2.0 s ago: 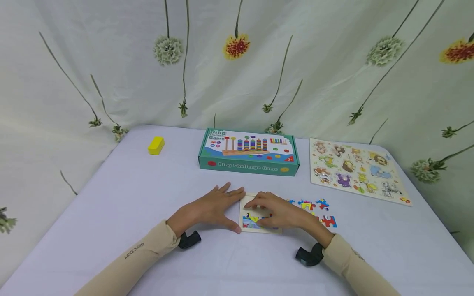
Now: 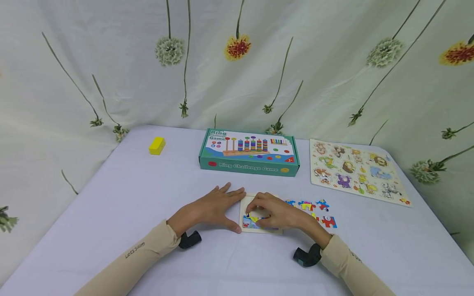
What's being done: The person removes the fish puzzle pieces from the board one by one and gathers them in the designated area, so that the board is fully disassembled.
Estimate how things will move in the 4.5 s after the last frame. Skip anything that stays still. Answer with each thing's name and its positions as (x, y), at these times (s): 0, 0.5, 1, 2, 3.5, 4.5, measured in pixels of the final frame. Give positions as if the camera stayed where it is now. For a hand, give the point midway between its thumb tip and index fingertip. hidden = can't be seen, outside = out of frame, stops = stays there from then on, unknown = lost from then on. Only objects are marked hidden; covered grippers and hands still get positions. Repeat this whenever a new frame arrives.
light blue and yellow corner puzzle piece: (250, 222) (249, 221) (249, 221) (250, 219) (253, 213) (284, 220)
right hand: (242, 218) (242, 218) (241, 219) (240, 218) (246, 209) (276, 217)

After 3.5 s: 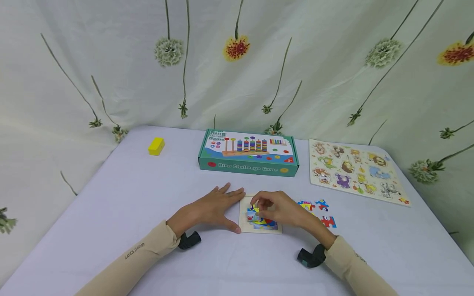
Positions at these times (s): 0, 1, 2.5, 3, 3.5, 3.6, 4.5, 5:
light blue and yellow corner puzzle piece: (253, 213) (283, 220) (296, 237) stops
right hand: (245, 210) (276, 218) (287, 233) (288, 233) (288, 234) (288, 234) (288, 232) (277, 216)

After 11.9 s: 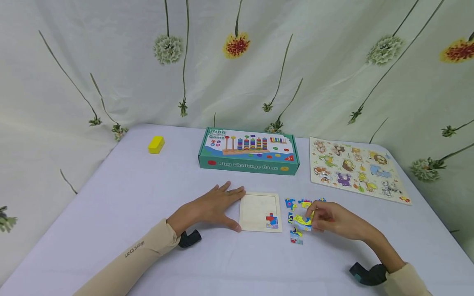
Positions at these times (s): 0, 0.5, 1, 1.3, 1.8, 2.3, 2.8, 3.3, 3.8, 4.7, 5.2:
yellow and blue fish belly puzzle piece: (302, 223) (314, 229) (318, 235) stops
right hand: (300, 222) (310, 227) (314, 232) (314, 233) (314, 234) (313, 234) (308, 225) (283, 214) (264, 215) (262, 221) (262, 220)

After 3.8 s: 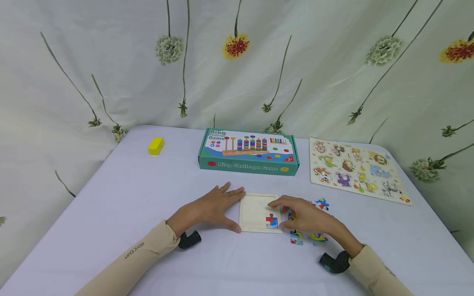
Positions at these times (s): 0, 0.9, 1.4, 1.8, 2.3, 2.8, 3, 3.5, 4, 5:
red and blue corner puzzle piece: (272, 221) (272, 221) (271, 222) (271, 222) (272, 221) (271, 221) (272, 221) (269, 220) (272, 221) (321, 225)
right hand: (264, 216) (261, 222) (262, 221) (262, 222) (263, 220) (263, 220) (262, 218) (261, 215) (264, 215) (312, 219)

